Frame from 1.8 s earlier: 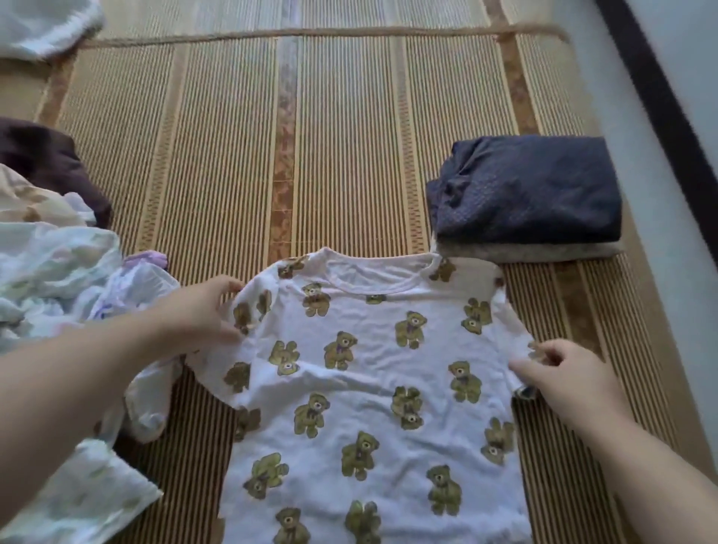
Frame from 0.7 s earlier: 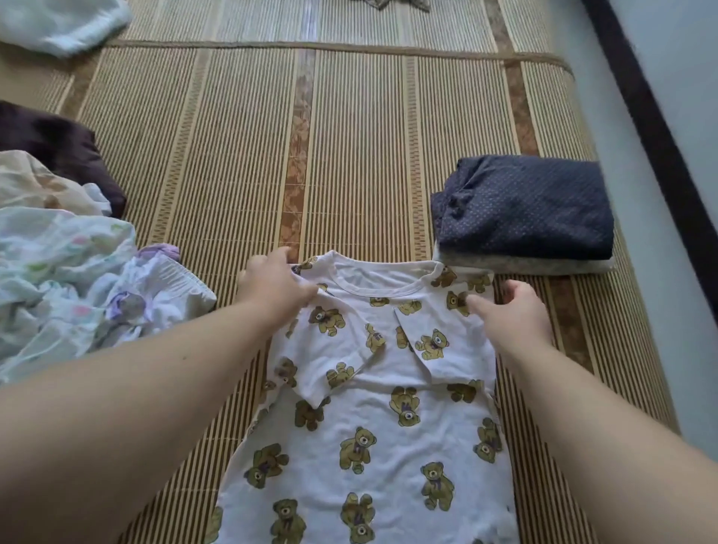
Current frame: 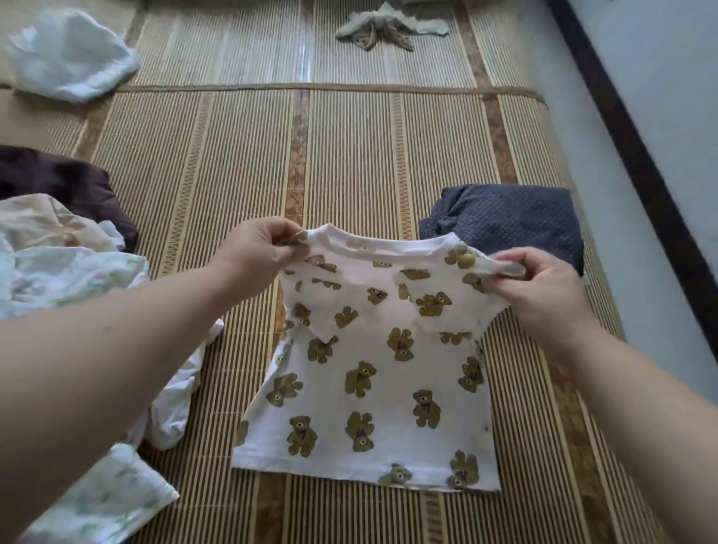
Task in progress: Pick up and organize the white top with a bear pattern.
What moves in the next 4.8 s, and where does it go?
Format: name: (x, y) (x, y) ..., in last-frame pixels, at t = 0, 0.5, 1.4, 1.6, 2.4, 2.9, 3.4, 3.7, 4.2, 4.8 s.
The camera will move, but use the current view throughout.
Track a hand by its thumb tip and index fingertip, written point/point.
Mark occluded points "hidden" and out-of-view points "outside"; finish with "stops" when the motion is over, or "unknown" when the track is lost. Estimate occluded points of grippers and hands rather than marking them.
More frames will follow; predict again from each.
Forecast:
white top with bear pattern: (376, 353) (379, 402) (370, 392) (371, 388) (358, 402) (352, 380) (380, 365) (489, 245) (489, 237) (505, 234)
left hand: (310, 248)/(315, 248) (283, 470)/(282, 466) (402, 529)/(337, 447) outside/(323, 445) (295, 418)/(296, 449) (318, 378)/(283, 340) (350, 371)/(367, 327) (459, 253)/(457, 192) (478, 254)/(458, 206) (332, 331)/(306, 256)
right hand: (480, 271)/(482, 258) (482, 483)/(454, 456) (364, 401)/(335, 343) (370, 538)/(359, 454) (393, 397)/(391, 415) (374, 366)/(399, 362) (422, 352)/(424, 296) (557, 229)/(566, 180) (515, 263)/(547, 203) (343, 324)/(351, 234)

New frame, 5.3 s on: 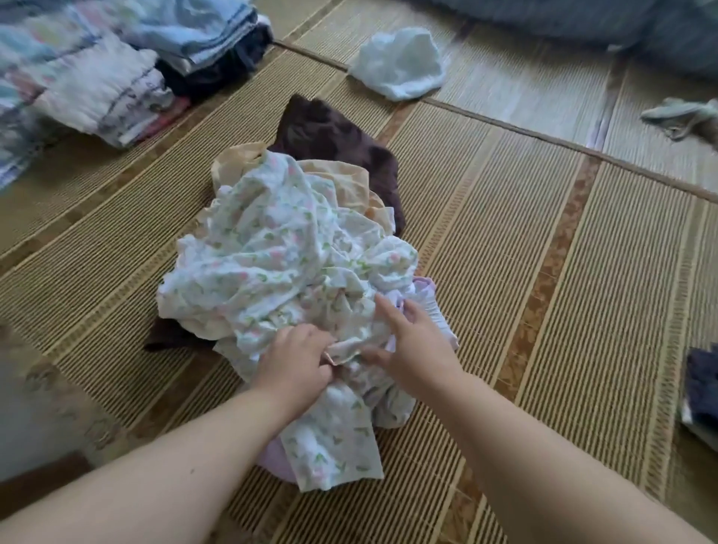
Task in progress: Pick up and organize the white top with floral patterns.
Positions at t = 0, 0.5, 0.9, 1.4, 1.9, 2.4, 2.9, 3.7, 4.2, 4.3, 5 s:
white floral top: (342, 320) (333, 273) (577, 276) hidden hidden hidden hidden hidden hidden hidden hidden
left hand: (332, 361)/(336, 339) (345, 342)/(334, 329) (337, 304)/(276, 311) unknown
right hand: (361, 347)/(377, 291) (515, 241)/(490, 253) unknown

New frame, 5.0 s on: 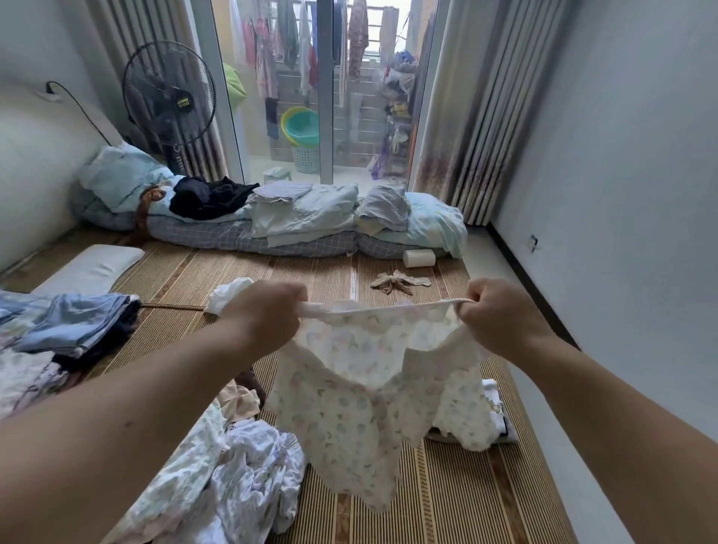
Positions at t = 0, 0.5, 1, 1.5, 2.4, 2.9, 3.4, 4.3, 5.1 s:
white floral top: (370, 393) (378, 405) (392, 498) (391, 514) (380, 505) (379, 503) (380, 499) (382, 503) (386, 502)
left hand: (294, 308)/(296, 312) (316, 352)/(332, 357) (310, 506)/(285, 485) (334, 436)/(330, 446) (360, 443)/(365, 443) (361, 434)/(364, 430) (368, 427)/(371, 430) (378, 433)/(378, 440) (385, 443)/(389, 446)
right hand: (463, 303)/(473, 314) (437, 339)/(435, 346) (470, 454)/(477, 471) (430, 423)/(437, 429) (394, 461)/(399, 462) (392, 446)/(391, 444) (394, 445)/(391, 449) (397, 450)/(398, 441) (386, 437)/(389, 445)

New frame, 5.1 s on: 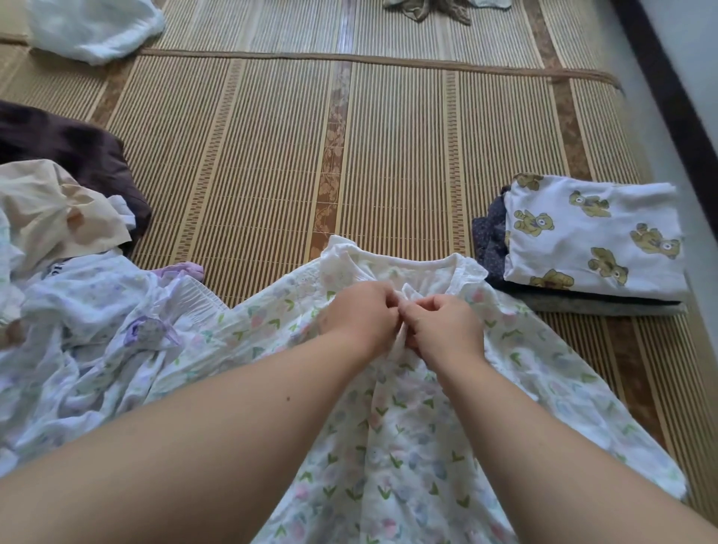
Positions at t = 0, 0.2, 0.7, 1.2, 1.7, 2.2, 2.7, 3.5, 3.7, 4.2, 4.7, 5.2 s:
white floral top: (387, 421) (386, 423) (386, 426) (389, 425) (390, 427) (378, 421) (372, 403) (431, 500) (423, 493) (435, 516) (438, 527) (435, 541)
left hand: (394, 310)/(402, 316) (401, 303)/(398, 313) (406, 302)/(407, 318) (416, 295)/(412, 316) (402, 284)/(401, 279) (363, 283)/(348, 251) (332, 239)/(322, 211) (367, 477)/(353, 404) (254, 394)/(240, 352) (175, 477)/(175, 446) (209, 380)/(170, 408) (411, 353)/(422, 392)
right hand: (396, 299)/(402, 314) (415, 303)/(417, 312) (418, 306)/(420, 323) (420, 305)/(410, 309) (410, 302)/(407, 314) (461, 293)/(463, 289) (443, 300)/(447, 274) (614, 462)/(639, 423) (649, 462)/outside outside (453, 370)/(465, 343) (471, 401)/(431, 383)

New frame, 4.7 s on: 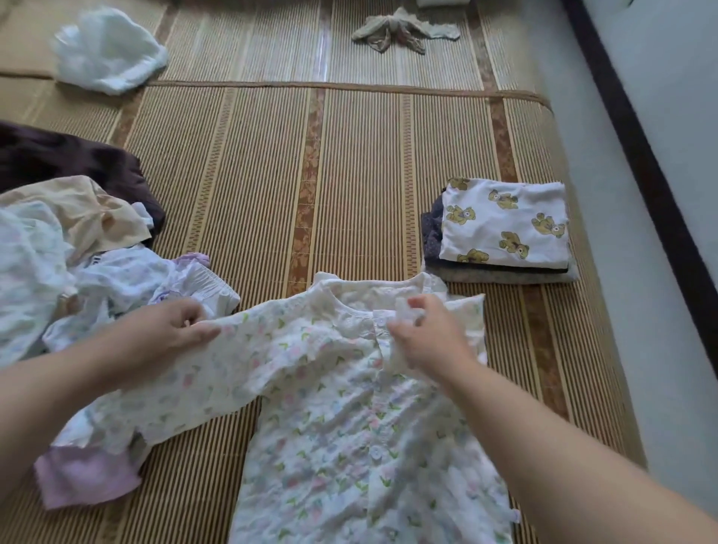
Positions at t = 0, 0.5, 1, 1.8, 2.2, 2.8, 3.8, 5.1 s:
white floral top: (376, 415) (372, 417) (381, 416) (372, 407) (370, 357) (379, 386) (375, 388) (355, 350)
left hand: (220, 326)/(195, 342) (357, 303)/(366, 330) (354, 327)/(346, 292) (309, 287)/(309, 283) (293, 293)/(282, 290) (314, 387)/(345, 355) (285, 465)/(329, 423) (333, 357)/(330, 319)
right hand: (389, 316)/(401, 301) (386, 322)/(372, 323) (417, 335)/(434, 296) (404, 309)/(409, 301) (439, 296)/(432, 251) (369, 402)/(402, 353) outside/(379, 467) (369, 356)/(387, 307)

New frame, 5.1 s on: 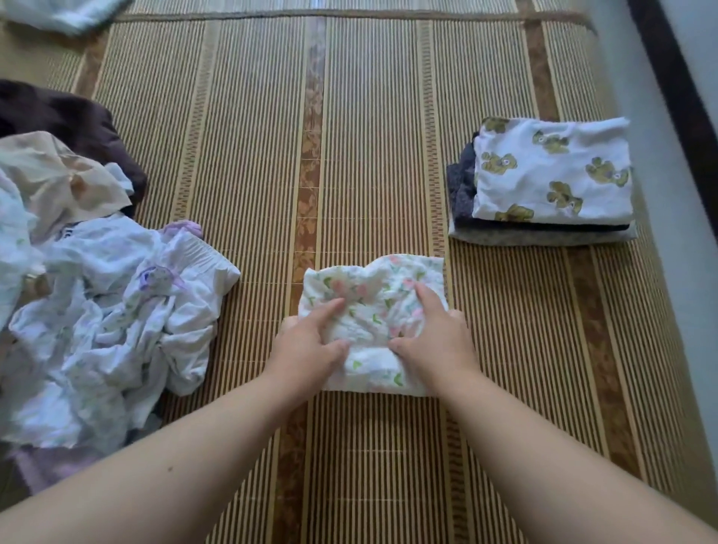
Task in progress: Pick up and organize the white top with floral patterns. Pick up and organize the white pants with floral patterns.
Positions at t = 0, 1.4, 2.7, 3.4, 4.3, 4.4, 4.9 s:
white floral top: (374, 325) (629, 142) hidden (599, 164) stops
white floral pants: (16, 241) hidden outside hidden hidden hidden hidden
left hand: (352, 337)/(347, 292) (575, 199)/(576, 109) outside unknown
right hand: (393, 334)/(412, 277) (574, 202)/(631, 110) (7, 346)/(28, 275) unknown

